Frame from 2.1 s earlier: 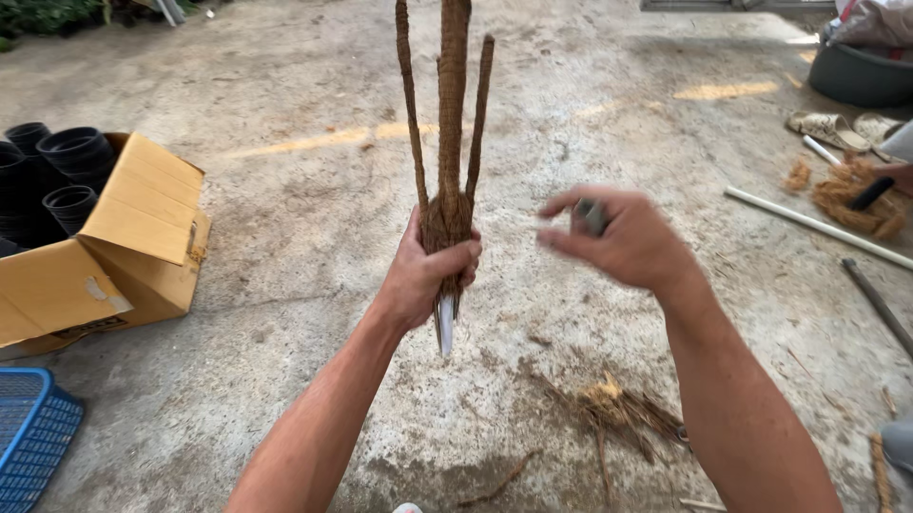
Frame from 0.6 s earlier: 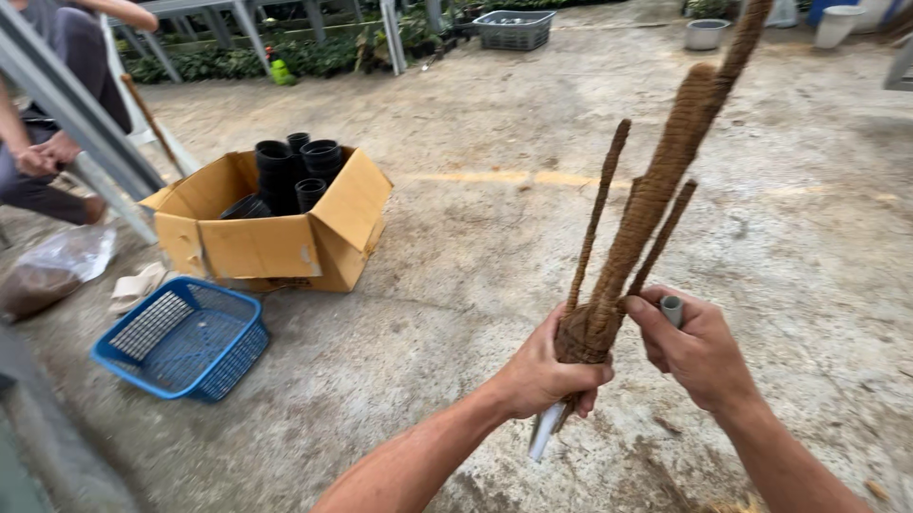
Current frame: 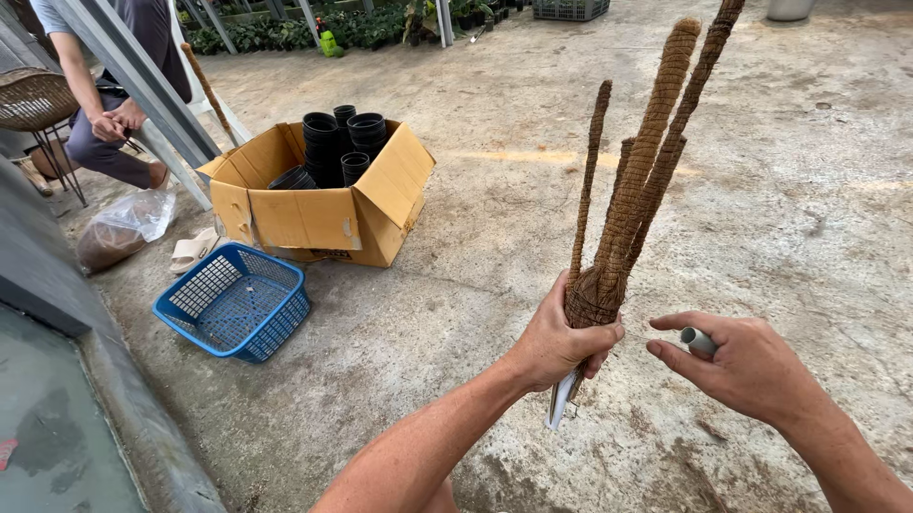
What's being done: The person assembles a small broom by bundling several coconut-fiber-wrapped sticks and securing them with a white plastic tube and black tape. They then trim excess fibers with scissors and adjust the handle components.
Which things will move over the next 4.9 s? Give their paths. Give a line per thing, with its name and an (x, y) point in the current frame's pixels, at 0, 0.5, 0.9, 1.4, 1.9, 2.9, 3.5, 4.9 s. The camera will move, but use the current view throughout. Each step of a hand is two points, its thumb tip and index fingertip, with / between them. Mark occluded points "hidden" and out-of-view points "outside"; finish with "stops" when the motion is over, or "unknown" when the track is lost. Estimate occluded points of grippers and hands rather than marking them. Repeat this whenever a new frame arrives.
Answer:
bundle of coconut-fiber-wrapped sticks: (618, 235) (613, 228) (571, 229) (617, 253) (628, 331) (624, 414) (650, 374) (670, 261)
short gray tube with black band: (699, 342) (677, 356) (752, 326) (681, 370) (631, 403) (689, 351) (672, 388) (668, 325)
left hand: (620, 332)/(595, 285) (611, 327)/(589, 285) (578, 307)/(551, 270) (566, 310)/(561, 285) (582, 328)/(575, 315) (589, 364)/(603, 371) (576, 407)/(591, 385) (623, 350)/(611, 309)
right hand: (650, 349)/(659, 330) (638, 362)/(638, 328) (691, 328)/(685, 320) (642, 384)/(687, 402) (594, 416)/(649, 422) (652, 362)/(691, 375) (677, 340)/(688, 342) (658, 317)/(647, 345)

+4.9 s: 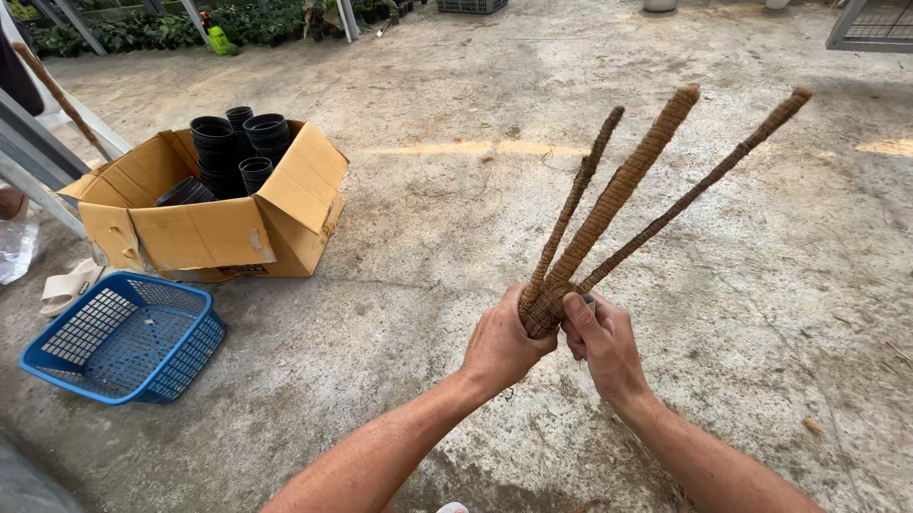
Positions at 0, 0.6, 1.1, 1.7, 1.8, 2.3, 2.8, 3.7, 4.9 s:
bundle of coconut-fiber-wrapped sticks: (582, 242) (595, 235) (605, 248) (622, 255) (628, 253) (612, 266) (609, 260) (548, 239) (549, 242)
short gray tube with black band: (586, 305) (596, 307) (608, 307) (631, 308) (634, 305) (620, 317) (612, 316) (586, 322) (580, 326)
left hand: (549, 334)/(534, 294) (561, 332)/(536, 275) (559, 340)/(538, 267) (583, 356)/(554, 274) (588, 361)/(555, 278) (578, 396)/(580, 362) (580, 383)/(578, 353) (542, 334)/(567, 314) (560, 330)/(567, 311)
right hand: (575, 299)/(570, 326) (555, 310)/(567, 332) (567, 311)/(576, 334) (580, 310)/(576, 312) (585, 311)/(579, 302) (574, 336)/(571, 331) (575, 338)/(565, 325) (548, 376)/(595, 248) (539, 383)/(587, 266)

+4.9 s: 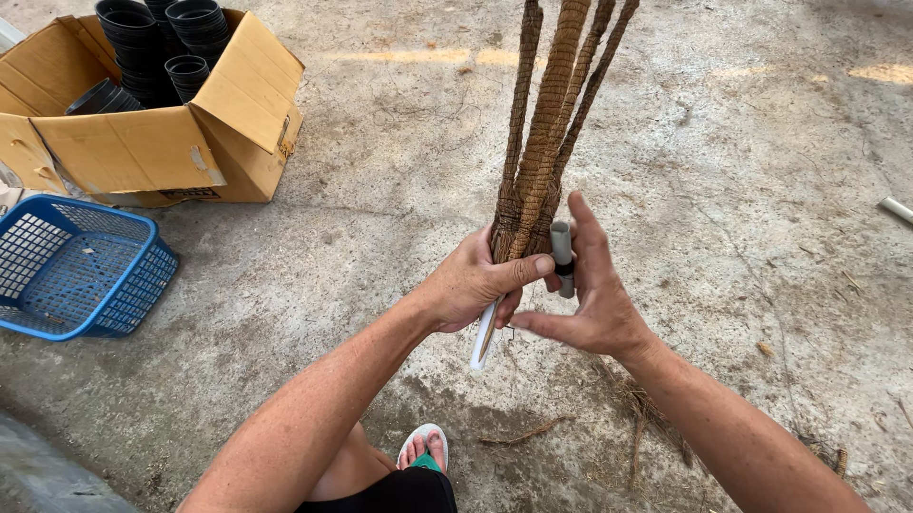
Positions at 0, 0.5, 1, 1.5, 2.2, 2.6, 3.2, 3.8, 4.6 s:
bundle of coconut-fiber-wrapped sticks: (536, 164) (538, 158) (520, 154) (550, 204) (545, 364) (562, 400) (586, 268) (549, 198) (543, 200)
short gray tube with black band: (564, 259) (585, 248) (576, 288) (519, 358) (582, 279) (577, 303) (580, 309) (571, 327) (536, 358)
left hand: (543, 263)/(549, 243) (539, 270)/(526, 253) (485, 247)/(471, 218) (474, 241)/(467, 227) (501, 314)/(496, 306) (476, 336)/(484, 334) (499, 361)/(511, 332) (506, 299)/(506, 278) (497, 282)/(491, 263)
right hand: (516, 318)/(576, 193) (569, 244)/(566, 266) (545, 289)/(584, 313) (512, 340)/(540, 348) (556, 295)/(589, 303) (552, 319)/(587, 329) (558, 317)/(558, 339) (542, 328)/(573, 348) (520, 351)/(539, 362)

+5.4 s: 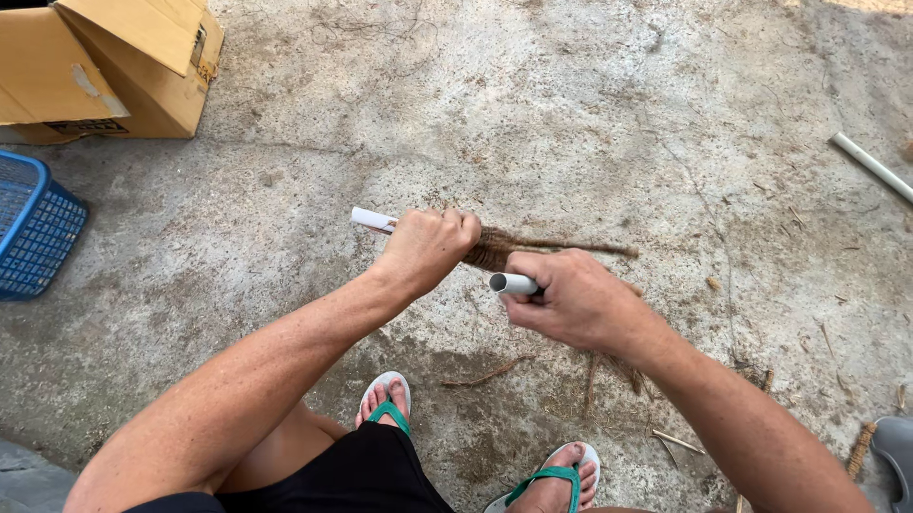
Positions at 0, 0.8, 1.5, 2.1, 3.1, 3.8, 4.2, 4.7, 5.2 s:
bundle of coconut-fiber-wrapped sticks: (499, 248) (511, 333) (474, 99) (484, 96) (510, 320) (538, 144) (489, 113) (514, 115) (534, 73)
short gray tube with black band: (516, 285) (558, 234) (516, 266) (485, 299) (539, 235) (556, 215) (514, 246) (506, 256) (584, 185)
left hand: (447, 236)/(450, 227) (444, 272)/(453, 280) (465, 217)/(450, 205) (445, 205)/(435, 178) (471, 252)/(468, 256) (494, 265)/(500, 237) (467, 221)/(461, 207) (466, 215)/(457, 201) (496, 198)/(496, 200)
right hand: (510, 303)/(527, 306) (530, 252)/(566, 263) (489, 271)/(525, 285) (477, 299)/(495, 305) (508, 252)/(546, 260) (521, 221)/(537, 242) (489, 255)/(522, 274) (491, 261)/(507, 278) (549, 189)/(562, 217)

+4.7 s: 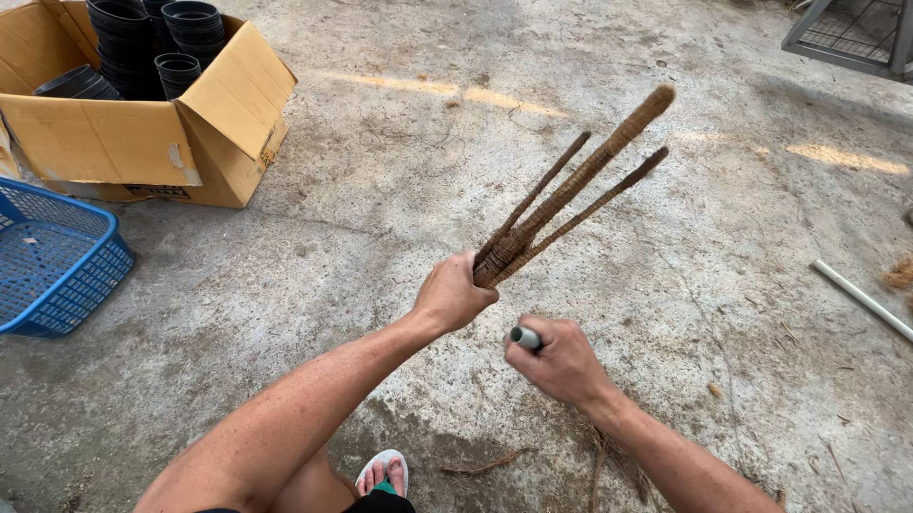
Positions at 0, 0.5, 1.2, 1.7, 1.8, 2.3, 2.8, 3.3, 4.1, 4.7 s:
bundle of coconut-fiber-wrapped sticks: (539, 218) (561, 190) (700, 285) (597, 193) (584, 187) (616, 190) (623, 204) (604, 194) (566, 169) (606, 198)
short gray tube with black band: (525, 338) (598, 281) (591, 257) (615, 279) (607, 284) (599, 256) (591, 253) (541, 260) (578, 262) (589, 250)
left hand: (491, 296)/(484, 284) (524, 284)/(522, 286) (587, 359)/(596, 275) (530, 279)/(524, 206) (522, 278)/(518, 205) (522, 285)/(539, 221) (518, 294)/(557, 235) (524, 281)/(529, 219) (496, 264)/(501, 202) (508, 287)/(540, 231)
right hand: (511, 341)/(525, 358) (567, 282)/(577, 307) (561, 260)/(570, 274) (609, 269)/(593, 287) (603, 281)/(593, 285) (599, 260)/(598, 241) (571, 261)/(572, 236) (528, 292)/(546, 235) (570, 273)/(577, 248) (564, 258)/(587, 235)

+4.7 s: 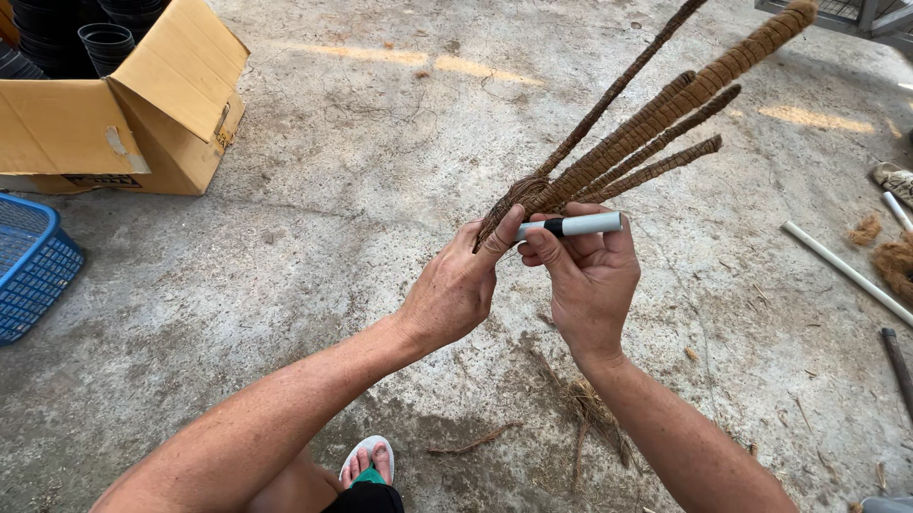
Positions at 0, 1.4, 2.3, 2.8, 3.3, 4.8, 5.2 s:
bundle of coconut-fiber-wrapped sticks: (585, 171) (477, 145) (495, 156) (498, 162) (491, 156) (464, 161) (486, 168)
short gray tube with black band: (568, 227) (578, 254) (570, 272) (542, 289) (497, 329) (554, 279) (578, 277)
left hand: (486, 268)/(517, 207) (447, 232)/(425, 164) (481, 246)/(452, 218) (470, 251)/(467, 240) (457, 242)/(452, 224) (462, 243)/(460, 227) (479, 253)/(472, 219)
right hand: (543, 236)/(565, 210) (552, 281)/(552, 260) (540, 271)/(539, 254) (514, 282)/(549, 318) (473, 317)/(499, 350) (523, 271)/(551, 307) (546, 279)/(568, 310)

